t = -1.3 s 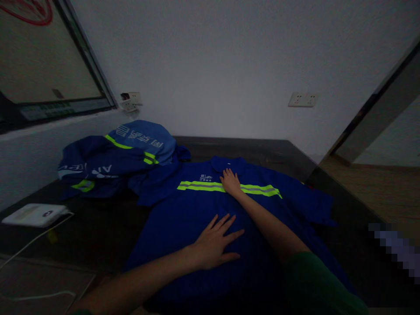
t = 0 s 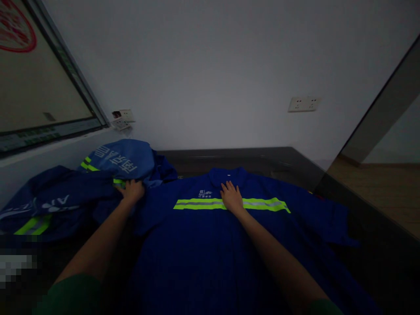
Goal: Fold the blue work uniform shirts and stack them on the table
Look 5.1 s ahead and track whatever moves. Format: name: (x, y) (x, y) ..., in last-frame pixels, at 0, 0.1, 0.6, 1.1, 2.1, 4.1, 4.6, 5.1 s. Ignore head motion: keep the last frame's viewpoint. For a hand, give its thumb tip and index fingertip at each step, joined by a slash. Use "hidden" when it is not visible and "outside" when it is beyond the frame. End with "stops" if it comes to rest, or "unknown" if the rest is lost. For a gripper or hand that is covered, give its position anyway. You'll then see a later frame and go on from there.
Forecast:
blue short-sleeved work shirt with reflective stripe: (228, 245) (228, 245) (232, 254) (231, 249) (230, 235) (240, 264) (228, 265) (207, 307)
pile of blue work shirts: (89, 188) (89, 190) (98, 187) stops
left hand: (144, 187)/(145, 183) (155, 185)/(156, 178) (170, 183)/(169, 187) (168, 182)/(169, 179) (193, 186)/(195, 180) outside unknown
right hand: (221, 192)/(222, 185) (221, 191)/(222, 183) (291, 187)/(294, 185) (291, 179)/(292, 179) (261, 183)/(260, 176) outside (148, 214)/(152, 198) (181, 172)/(177, 173)

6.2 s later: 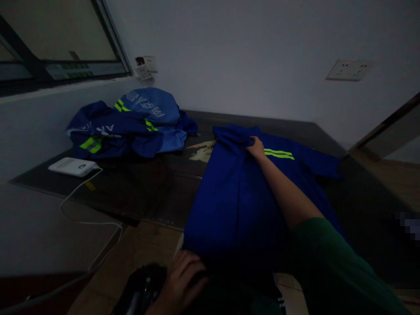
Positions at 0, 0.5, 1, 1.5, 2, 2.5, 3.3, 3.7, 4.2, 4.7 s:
blue short-sleeved work shirt with reflective stripe: (256, 197) (255, 192) (254, 186) (255, 176) (254, 167) (252, 172) stops
left hand: (204, 270)/(204, 264) (200, 253)/(196, 247) (208, 182)/(209, 187) (206, 135)/(212, 130) (227, 126)/(227, 129) (229, 133)/(231, 131) (226, 133)/(226, 130) (222, 129)/(220, 132) (224, 124)/(222, 129) (219, 126)/(220, 128)
right hand: (246, 149)/(250, 138) (240, 153)/(244, 147) (239, 154)/(243, 141) (243, 154)/(241, 149) (255, 146)/(255, 145) (261, 161)/(268, 151) (254, 157)/(255, 150) (238, 159)/(234, 151) (214, 177)/(212, 165) (214, 176)/(212, 165)

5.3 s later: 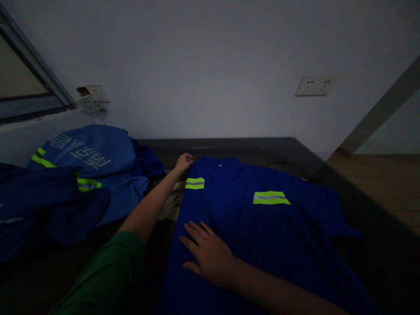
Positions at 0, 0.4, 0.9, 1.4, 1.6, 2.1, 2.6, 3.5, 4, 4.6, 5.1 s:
blue short-sleeved work shirt with reflective stripe: (241, 234) (240, 233) (244, 240) (246, 261) (246, 265) (245, 265) (245, 266) (243, 255) stops
left hand: (192, 163)/(193, 160) (195, 167)/(195, 160) (204, 166)/(201, 155) (210, 227)/(218, 219) (213, 230)/(220, 217) (216, 228)/(221, 224) (219, 226)/(220, 224) (213, 220)/(214, 203) (213, 192)/(212, 180) unknown
right hand: (181, 268)/(179, 238) (181, 269)/(179, 238) (183, 266)/(180, 240) (229, 234)/(217, 222) (226, 230)/(216, 221) (225, 225)/(223, 224) (226, 239)/(222, 237) (223, 236)/(217, 224) (226, 244)/(216, 229) (224, 244)/(215, 227) (221, 240)/(213, 222)

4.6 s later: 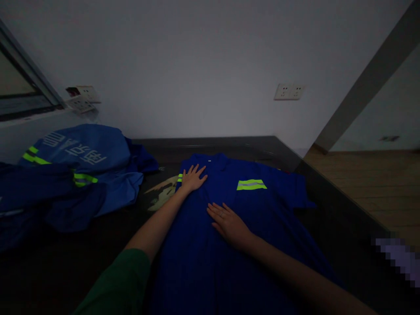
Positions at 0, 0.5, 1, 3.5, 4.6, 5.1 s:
blue short-sleeved work shirt with reflective stripe: (226, 227) (226, 227) (226, 227) (221, 282) (220, 283) (218, 271)
right hand: (212, 223)/(205, 211) (210, 220)/(203, 207) (238, 231)/(226, 218) outside outside (241, 241)/(229, 238)

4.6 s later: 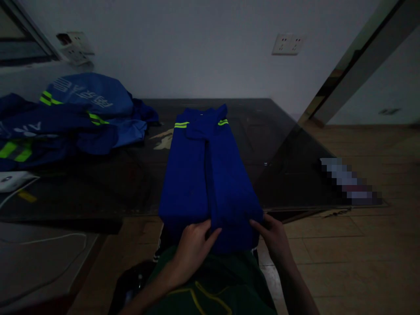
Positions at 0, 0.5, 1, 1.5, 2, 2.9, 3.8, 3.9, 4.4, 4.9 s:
blue short-sleeved work shirt with reflective stripe: (207, 171) (206, 170) (204, 170) (204, 169) (204, 168) (203, 168) (200, 163) (200, 163) (201, 169) (202, 168)
left hand: (220, 228)/(219, 231) (216, 235)/(212, 236) (229, 237)/(229, 239) (215, 236)/(220, 227) (222, 238)/(231, 232) (223, 238)/(229, 234) (220, 221)/(227, 191) (217, 222)/(227, 191) (214, 227)/(229, 196) (214, 152)/(218, 145)
right hand: (248, 220)/(246, 218) (221, 144)/(214, 145) (211, 129)/(207, 133) (208, 140)/(206, 139) (207, 141)/(205, 140) (205, 135)/(204, 137) (234, 172)/(229, 168) (255, 204)/(255, 218) (232, 229)/(228, 218) unknown

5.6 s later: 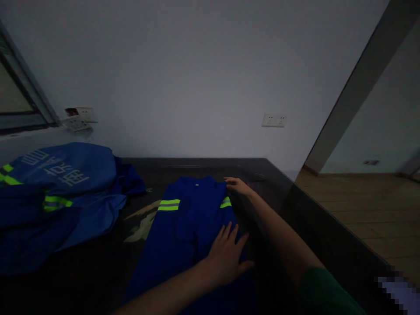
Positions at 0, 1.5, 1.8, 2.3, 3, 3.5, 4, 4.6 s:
blue short-sleeved work shirt with reflective stripe: (194, 245) (193, 254) (194, 256) (194, 259) (191, 276) (189, 285) stops
left hand: (256, 267)/(249, 235) (177, 216)/(179, 204) (185, 237)/(199, 220) (183, 235)/(199, 227) (183, 235)/(197, 226) (185, 260)/(198, 255) (189, 274)/(197, 256) (204, 275)/(207, 251)
right hand: (226, 187)/(224, 184) (220, 183)/(218, 181) (224, 182)/(224, 176) (217, 190)/(221, 186) (206, 249)/(200, 252) (200, 246)/(193, 245) (199, 243)/(198, 242) (207, 225)/(201, 216)

